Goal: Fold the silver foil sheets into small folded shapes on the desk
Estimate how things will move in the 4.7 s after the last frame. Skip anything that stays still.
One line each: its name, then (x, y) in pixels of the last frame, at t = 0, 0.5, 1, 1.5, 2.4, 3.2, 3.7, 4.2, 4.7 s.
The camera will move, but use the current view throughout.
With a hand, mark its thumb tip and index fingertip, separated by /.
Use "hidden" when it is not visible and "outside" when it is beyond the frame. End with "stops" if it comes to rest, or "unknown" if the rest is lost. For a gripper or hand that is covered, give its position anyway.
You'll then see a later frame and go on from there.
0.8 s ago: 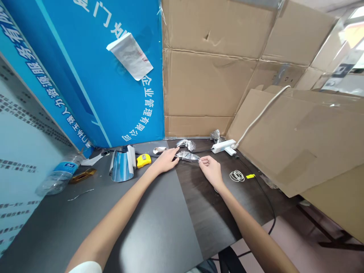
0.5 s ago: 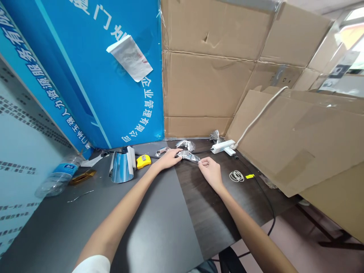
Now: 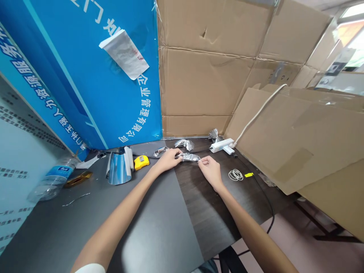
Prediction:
crumpled silver foil sheet: (189, 158) (179, 164) (174, 174) (170, 182) (168, 183) (164, 187) (167, 187) (167, 189) (165, 191)
left hand: (182, 158)/(183, 157) (170, 166)/(171, 164) (166, 175)/(166, 173) (164, 185)/(163, 182) (161, 186)/(161, 183) (161, 184)/(155, 188) (161, 189)/(164, 182) (161, 201)/(166, 179) (159, 205)/(166, 179)
right hand: (200, 161)/(200, 163) (192, 170)/(193, 170) (180, 180)/(181, 176) (176, 182)/(180, 183) (169, 185)/(180, 189) (165, 188)/(180, 191) (164, 188)/(177, 191) (173, 191)/(173, 190) (172, 197)/(163, 177)

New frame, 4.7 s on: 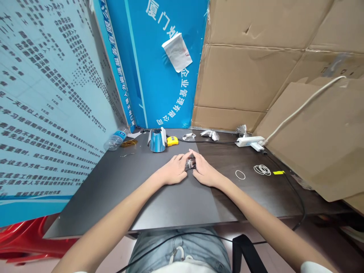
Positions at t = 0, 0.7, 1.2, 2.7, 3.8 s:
left hand: (185, 172)/(193, 153) (182, 167)/(188, 159) (183, 168)/(182, 148) (180, 168)/(185, 166) (183, 172)/(185, 152)
right hand: (196, 170)/(191, 151) (195, 167)/(192, 152) (195, 165)/(193, 163) (190, 172)/(186, 160) (192, 173)/(192, 147)

